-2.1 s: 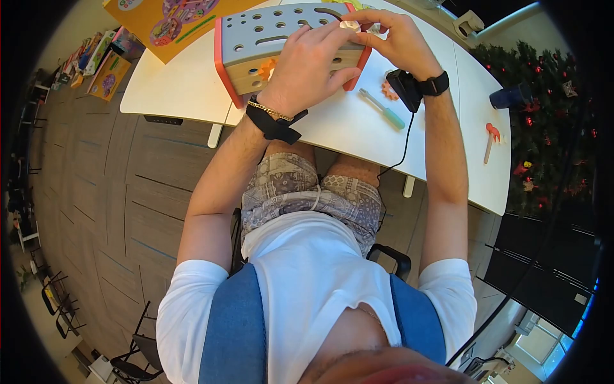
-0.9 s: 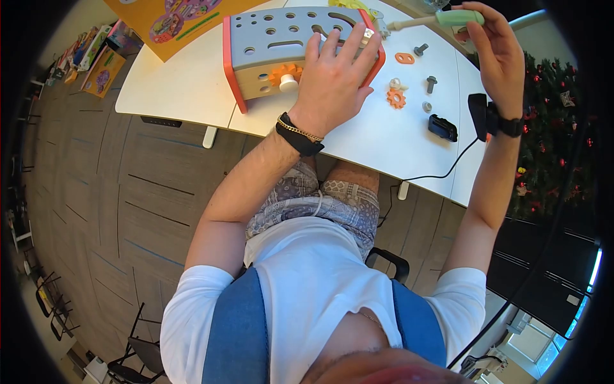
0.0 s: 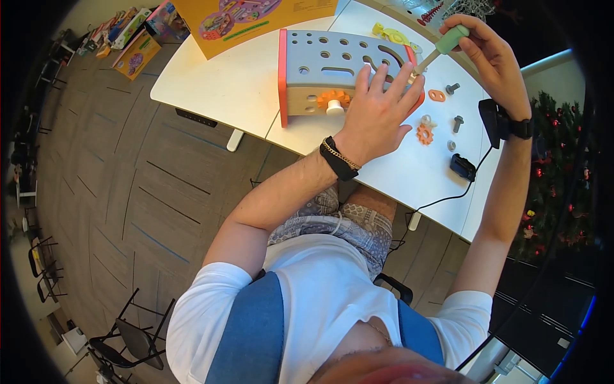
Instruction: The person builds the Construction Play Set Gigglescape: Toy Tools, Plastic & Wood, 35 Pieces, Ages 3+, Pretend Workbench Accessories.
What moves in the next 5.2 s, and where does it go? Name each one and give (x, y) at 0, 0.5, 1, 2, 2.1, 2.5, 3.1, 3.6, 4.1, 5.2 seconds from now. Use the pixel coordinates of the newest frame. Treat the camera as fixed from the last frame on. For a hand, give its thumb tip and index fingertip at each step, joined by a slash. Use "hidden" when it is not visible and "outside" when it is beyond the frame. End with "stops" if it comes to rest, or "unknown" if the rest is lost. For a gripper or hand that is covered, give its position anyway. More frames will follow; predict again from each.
green-handled toy screwdriver: (440, 49) (442, 56) (442, 58) (445, 58) (444, 61) (444, 64) (441, 63) (445, 65) (440, 62) (445, 70)
left hand: (406, 123)/(423, 79) (426, 118)/(431, 72) (420, 113)/(426, 75) (420, 104)/(427, 72) (417, 104)/(426, 73) (424, 105)/(431, 71) (422, 96)/(427, 70) (422, 97)/(425, 74) (422, 114)/(423, 73) (426, 113)/(424, 73)
right hand: (462, 39)/(446, 23) (451, 43)/(456, 36) (452, 47)/(452, 34) (452, 41)/(461, 40) (448, 43)/(461, 41) (443, 41)/(463, 46) (448, 45)/(459, 43) (447, 45)/(458, 43) (447, 48)/(458, 49) (444, 46)/(447, 41)

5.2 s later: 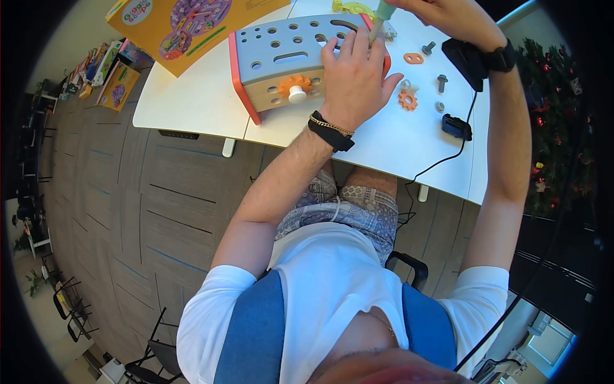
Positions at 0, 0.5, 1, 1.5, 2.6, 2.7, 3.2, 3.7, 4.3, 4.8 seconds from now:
green-handled toy screwdriver: (381, 17) hidden hidden hidden (440, 72) (448, 79) (415, 130) (445, 60) (441, 44) (412, 142)
orange two-hole plate: (413, 59) (413, 59) (415, 59) hidden (393, 128) (392, 126) (394, 134) (388, 142) (372, 130) (381, 120)
gray toy bolt: (441, 83) (441, 83) hidden hidden (434, 81) (429, 77) (393, 125) (389, 131) (369, 120) (380, 121)
gray toy bolt: (428, 48) (428, 48) (428, 48) (428, 48) (428, 48) (428, 48) (428, 48) (428, 48) (430, 48) (397, 140)
left hand: (397, 76)/(381, 34) (384, 74)/(382, 39) (381, 79)/(379, 42) (384, 87)/(381, 49) (390, 125)/(395, 122) (389, 123)/(393, 119) (390, 124)/(395, 117) (385, 125)/(389, 121) (364, 118)/(366, 110) (384, 132)/(375, 112)
right hand: outside (460, 3)/(452, 11) (423, 54)/(429, 57) (411, 58)/(416, 59) (428, 75)/(436, 75) (426, 79)/(428, 72) (396, 129)/(393, 111) (425, 53)/(434, 54) (430, 43)/(431, 46) (391, 143)/(392, 128)

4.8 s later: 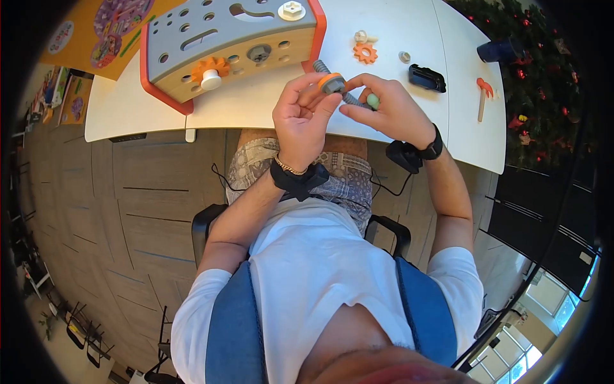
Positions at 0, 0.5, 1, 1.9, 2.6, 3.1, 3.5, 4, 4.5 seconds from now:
green-handled toy screwdriver: (372, 101) (366, 101) hidden hidden outside outside outside outside outside
orange two-hole plate: (328, 81) (315, 82) (322, 89) (208, 4) (205, 6) (204, 9) (210, 6) (205, 5) (205, 6)
gray toy bolt: (330, 81) (321, 83) (324, 90) outside outside outside stops
gray toy bolt: (353, 101) (336, 87) (292, 51) (205, 0) (208, 1) (201, 0) stops
left hand: (334, 94)/(320, 71) (325, 94)/(305, 76) (326, 102)/(311, 81) outside (209, 10)/outside (199, 12)/outside (199, 13)/outside stops
right hand: (345, 105)/(346, 87) (326, 96)/(336, 76) (320, 91)/(346, 100) outside/(220, 10) outside/(243, 3) outside unknown

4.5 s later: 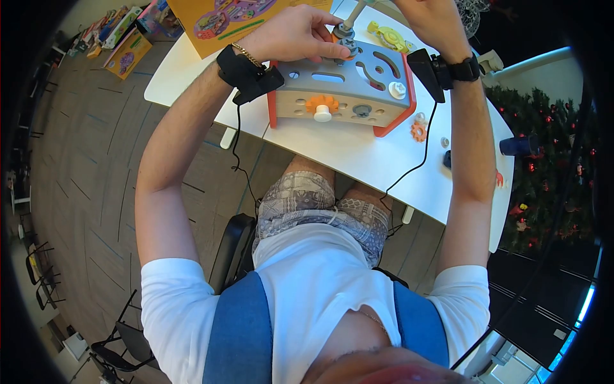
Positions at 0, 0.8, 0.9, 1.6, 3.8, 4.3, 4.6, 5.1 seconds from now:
green-handled toy screwdriver: (360, 7) (355, 10) (354, 9) (360, 7) (348, 34) (352, 25) (355, 20) (359, 12)
left hand: (343, 57)/(335, 30) outside outside (374, 3)/outside (367, 18)/(366, 11) unknown

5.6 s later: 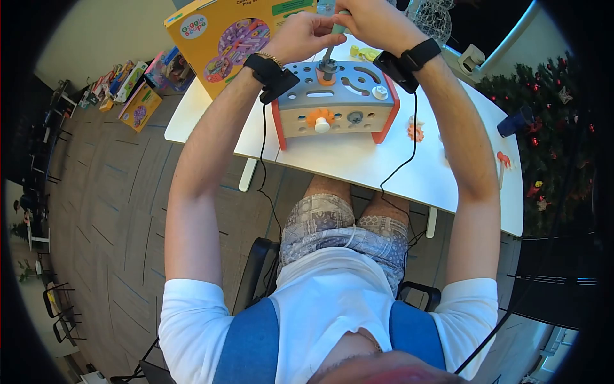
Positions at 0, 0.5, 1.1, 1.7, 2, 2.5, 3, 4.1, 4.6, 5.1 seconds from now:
green-handled toy screwdriver: (336, 35) (330, 23) (331, 9) (337, 27) (339, 26) (343, 31) (338, 29) hidden hidden hidden
left hand: (343, 41)/(338, 30) (337, 45)/(332, 43) (337, 24)/(332, 25) (339, 38)/(332, 38) (339, 39)/(331, 36) (347, 37)/(344, 26) (345, 33)/(343, 5) unknown
right hand: (338, 18)/(346, 20) (340, 26)/(335, 21) outside (349, 13)/(335, 5) (346, 12)/(333, 6) (341, 17)/(349, 11) (345, 12)/(344, 8) unknown

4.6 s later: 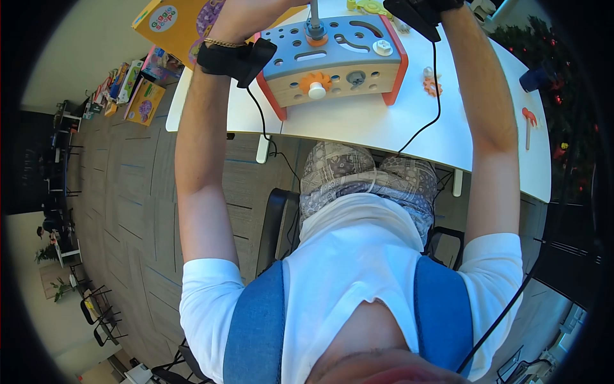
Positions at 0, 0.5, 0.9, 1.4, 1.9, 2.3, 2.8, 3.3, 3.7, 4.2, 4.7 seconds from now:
green-handled toy screwdriver: hidden hidden outside outside outside outside (453, 24) (426, 39) (423, 55) stops
yellow-green toy drill: (370, 7) (370, 7) (370, 7) (370, 7) (370, 7) (370, 7) (370, 7) (370, 7) (370, 5) outside outside

